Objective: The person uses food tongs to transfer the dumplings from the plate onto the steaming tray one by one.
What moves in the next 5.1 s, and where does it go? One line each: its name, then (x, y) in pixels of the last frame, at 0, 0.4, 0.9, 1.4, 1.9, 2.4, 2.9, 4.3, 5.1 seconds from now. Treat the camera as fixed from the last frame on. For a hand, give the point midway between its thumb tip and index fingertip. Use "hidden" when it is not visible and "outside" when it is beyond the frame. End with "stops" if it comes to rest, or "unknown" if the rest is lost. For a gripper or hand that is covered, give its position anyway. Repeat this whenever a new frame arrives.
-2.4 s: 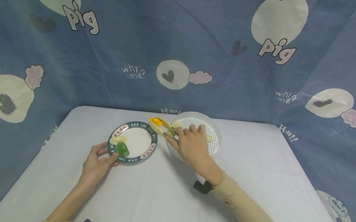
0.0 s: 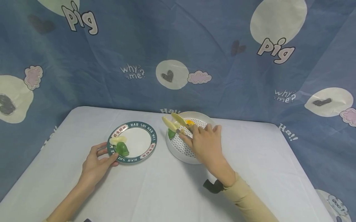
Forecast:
food tongs with pale yellow tips: (181, 128) (172, 132) (161, 137) (146, 150) (139, 153) (138, 155) (142, 153) (181, 132) (196, 132)
green dumpling: (122, 150) (122, 150) (122, 150) (122, 150) (122, 150) (122, 147) (126, 145) (166, 121) (182, 120)
right hand: (182, 133) (173, 134) (163, 141) (150, 154) (143, 157) (140, 157) (145, 156) (182, 137) (197, 139)

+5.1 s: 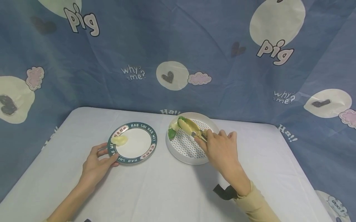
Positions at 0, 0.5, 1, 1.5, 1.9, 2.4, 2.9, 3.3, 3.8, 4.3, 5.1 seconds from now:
food tongs with pale yellow tips: (196, 133) (196, 133) (189, 134) (174, 134) (159, 140) (145, 144) (136, 144) (133, 146) (134, 147) (135, 146) (146, 141)
green dumpling: (182, 120) (186, 127) (189, 135) stops
pale cream dumpling: (118, 141) (118, 141) (118, 141) (118, 141) (118, 141) (118, 141) (118, 141) (118, 141) (118, 141) (121, 139) (133, 133)
right hand: (197, 140) (196, 140) (189, 138) (174, 139) (162, 145) (146, 147) (138, 146) (133, 147) (134, 150) (136, 150) (147, 144)

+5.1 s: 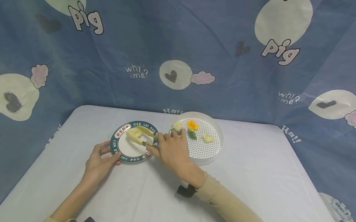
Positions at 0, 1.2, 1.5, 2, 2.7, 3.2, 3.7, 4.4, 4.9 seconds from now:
food tongs with pale yellow tips: (149, 140) (176, 129) (183, 126) (194, 126) (199, 126) (198, 127) (194, 128) (170, 131) (160, 138)
pale cream dumpling: (135, 132) (162, 120) (170, 116) (181, 116) (186, 115) (187, 125) stops
right hand: (150, 144) (174, 132) (183, 131) (192, 130) (198, 130) (198, 132) (192, 131) (170, 135) (161, 141)

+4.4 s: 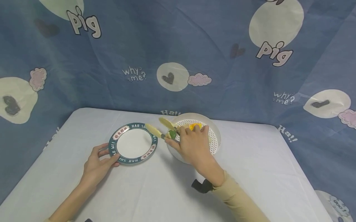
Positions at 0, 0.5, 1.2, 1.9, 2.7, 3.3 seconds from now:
food tongs with pale yellow tips: (169, 133) (159, 141) (151, 149) (151, 154) stops
right hand: (169, 137) (159, 143) (152, 153) (153, 160) (152, 164) (151, 158)

